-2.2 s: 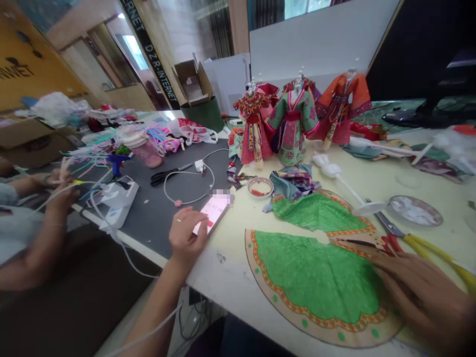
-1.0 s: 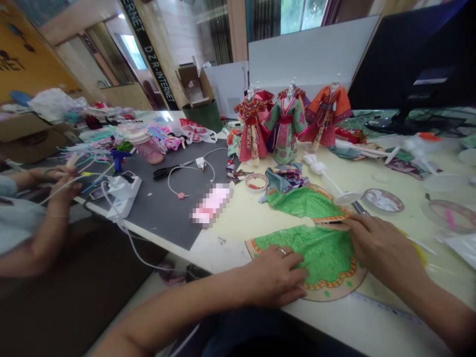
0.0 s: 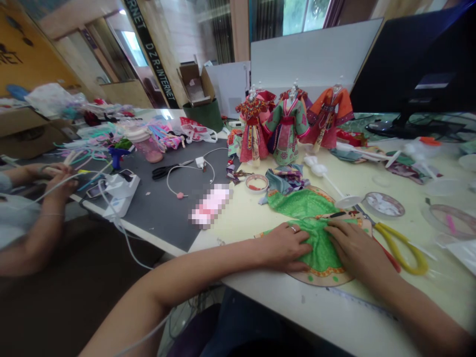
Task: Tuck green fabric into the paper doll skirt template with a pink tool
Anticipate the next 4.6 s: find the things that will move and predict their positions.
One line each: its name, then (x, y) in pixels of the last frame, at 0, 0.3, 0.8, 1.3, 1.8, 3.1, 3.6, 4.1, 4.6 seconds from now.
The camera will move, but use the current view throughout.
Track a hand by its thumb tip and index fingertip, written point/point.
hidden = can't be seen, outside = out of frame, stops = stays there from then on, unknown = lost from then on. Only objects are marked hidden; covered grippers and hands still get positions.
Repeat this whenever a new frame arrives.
green fabric on paper skirt template: (316, 236) (318, 235) (313, 235) (318, 238) (319, 237) (319, 236) (320, 230) (320, 229) (301, 232)
left hand: (310, 271)/(306, 250) (309, 265)/(309, 249) (286, 231)/(286, 229) (290, 236)/(288, 233) (296, 242)/(297, 236) (295, 239)/(300, 240) (308, 257)/(322, 251) (310, 238)/(312, 233) (283, 211)/(285, 211)
right hand: (332, 236)/(324, 230) (334, 258)/(328, 250) (358, 281)/(345, 270) (358, 295)/(343, 283) (371, 314)/(356, 302) unknown

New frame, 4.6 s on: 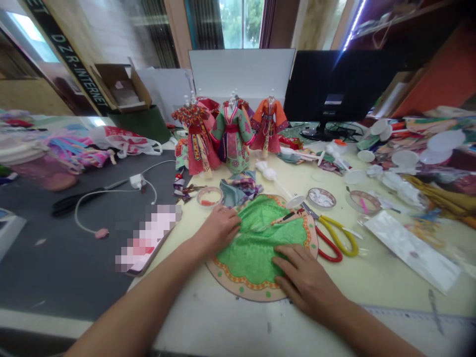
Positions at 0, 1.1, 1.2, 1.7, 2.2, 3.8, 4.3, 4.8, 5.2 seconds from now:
green fabric on paper skirt template: (260, 244) (260, 242) (260, 244) (268, 244) (257, 230) hidden (259, 227) stops
pink tucking tool: (363, 203) (363, 203) (363, 203) (363, 203) (363, 203) (362, 204) (420, 206) outside outside
left hand: (240, 225)/(242, 224) (245, 233)/(250, 229) (247, 239)/(251, 234) (258, 243)/(257, 237) (285, 260)/(281, 267) unknown
right hand: (280, 274)/(273, 263) (286, 262)/(281, 259) (288, 260)/(282, 259) (303, 247)/(295, 247) (306, 245)/(299, 244) (371, 212)/(358, 197) (364, 208)/(361, 206) outside outside

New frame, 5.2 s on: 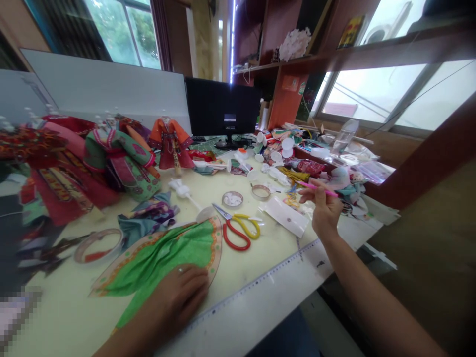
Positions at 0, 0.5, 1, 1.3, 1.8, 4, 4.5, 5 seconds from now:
pink tucking tool: (318, 189) (321, 197) (303, 216) (303, 216) (302, 214) (375, 156) (381, 144) (358, 146)
pink printed craft packet: hidden hidden hidden hidden hidden hidden (356, 157) (323, 153)
right hand: (318, 187)/(309, 185) (312, 192)/(307, 189) (291, 230)/(294, 212) (288, 233)/(295, 213) (288, 230)/(293, 212) (347, 167)/(360, 169) (366, 150)/(364, 155) (349, 149)/(344, 157)

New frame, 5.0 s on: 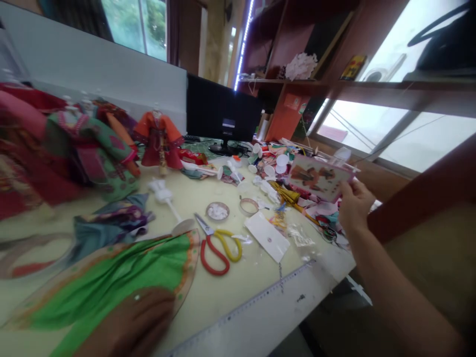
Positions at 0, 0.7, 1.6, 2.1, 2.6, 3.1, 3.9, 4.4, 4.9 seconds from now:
green fabric on paper skirt template: (123, 278) (54, 307) stops
pink tucking tool: (354, 179) (176, 312) hidden hidden (184, 236) (181, 240) (192, 232) (167, 239) (160, 246)
pink printed craft packet: (318, 178) (145, 287) (163, 287) (160, 292) (159, 298) (159, 303) (162, 317) (152, 330) (142, 345)
left hand: (164, 325)/(179, 307) (129, 275)/(142, 257) (142, 258)/(153, 254) (134, 259)/(139, 257) (132, 259)/(141, 260) (134, 263)/(134, 272) (145, 267)/(143, 275) (141, 274)/(141, 278) (140, 275)/(140, 273)
right hand: (344, 180)/(338, 187) (181, 339)/(142, 339) (183, 248)/(182, 250) (181, 249)/(180, 252) (180, 252)/(180, 258) (176, 256)/(177, 260) (175, 248)/(176, 232) (158, 267)/(162, 270) (149, 272)/(159, 278)

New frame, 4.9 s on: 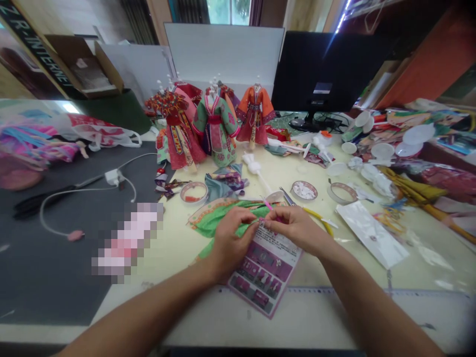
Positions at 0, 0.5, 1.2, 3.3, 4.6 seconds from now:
pink printed craft packet: (264, 270) (261, 272) (258, 276) (274, 282) (260, 255)
left hand: (257, 223)/(257, 221) (260, 226)/(264, 222) (258, 226)/(261, 231) (294, 246)/(305, 229) (253, 217)/(259, 211)

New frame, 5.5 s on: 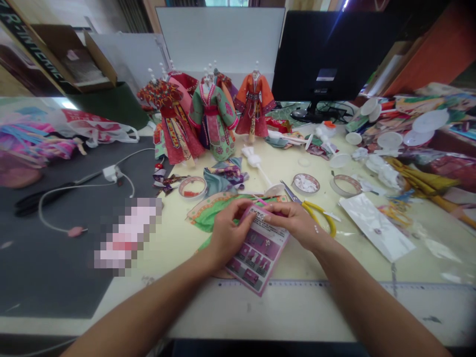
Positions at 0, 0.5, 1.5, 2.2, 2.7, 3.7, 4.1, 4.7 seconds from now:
pink tucking tool: (261, 201) (269, 198) (269, 199) (263, 207) (267, 206) (272, 204) (273, 194) (269, 202)
pink printed craft packet: (257, 250) (259, 245) (261, 248) (263, 264) (269, 262) (270, 258) (273, 253) (272, 254)
left hand: (255, 212)/(255, 204) (253, 206)/(251, 210) (251, 213)/(249, 216) (244, 228)/(250, 230) (243, 226)/(251, 222) (255, 218)/(256, 221) (258, 216)/(254, 221) (260, 214)/(258, 224)
right hand: (263, 217)/(256, 216) (268, 209)/(267, 213) (268, 212)/(266, 217) (264, 221)/(265, 228) (267, 220)/(269, 228) (270, 216)/(271, 223) (266, 212)/(263, 205) (265, 219)/(269, 224)

